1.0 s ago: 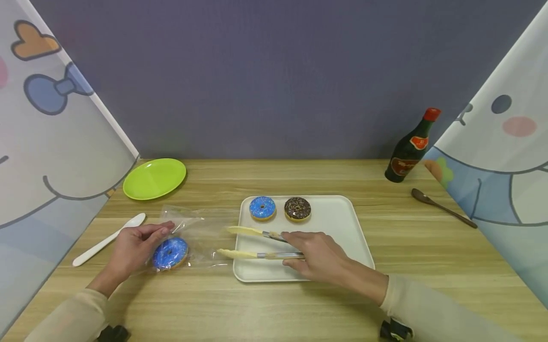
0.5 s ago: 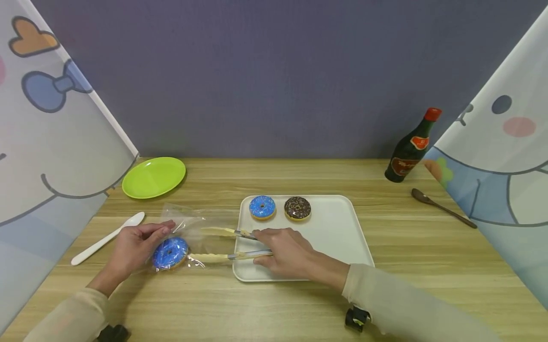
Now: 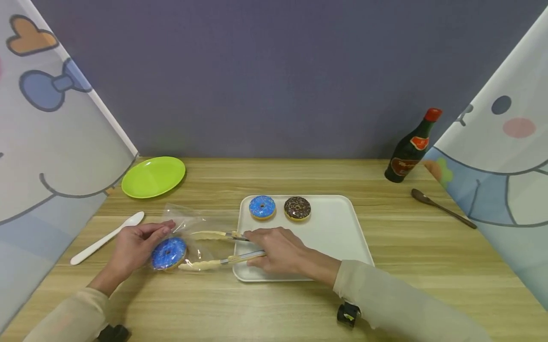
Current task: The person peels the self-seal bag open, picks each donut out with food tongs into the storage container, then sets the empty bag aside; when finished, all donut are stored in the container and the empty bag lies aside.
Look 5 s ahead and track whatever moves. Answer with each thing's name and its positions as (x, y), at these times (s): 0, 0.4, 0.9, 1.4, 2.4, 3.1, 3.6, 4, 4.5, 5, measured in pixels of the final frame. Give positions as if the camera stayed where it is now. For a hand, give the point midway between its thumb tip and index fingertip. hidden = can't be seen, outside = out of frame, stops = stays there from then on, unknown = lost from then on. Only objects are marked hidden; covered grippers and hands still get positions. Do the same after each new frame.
cream-tipped metal tongs: (230, 248) (225, 250) (223, 251) (231, 249) (283, 248) (336, 264) (367, 263) (376, 241) (375, 240) (371, 231)
blue sprinkled donut: (169, 254) (169, 254) (169, 254) (177, 249) (231, 238) (280, 247) (312, 242) (321, 249) (335, 218) (335, 210)
right hand: (241, 253) (237, 254) (234, 255) (245, 254) (305, 259) (361, 279) (394, 281) (394, 284) (403, 260) (397, 251)

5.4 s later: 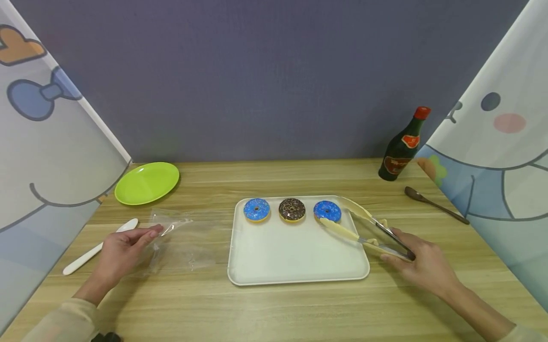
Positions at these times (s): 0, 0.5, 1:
cream-tipped metal tongs: (366, 231) (379, 227) (396, 228)
right hand: (393, 249) (404, 247) (417, 249)

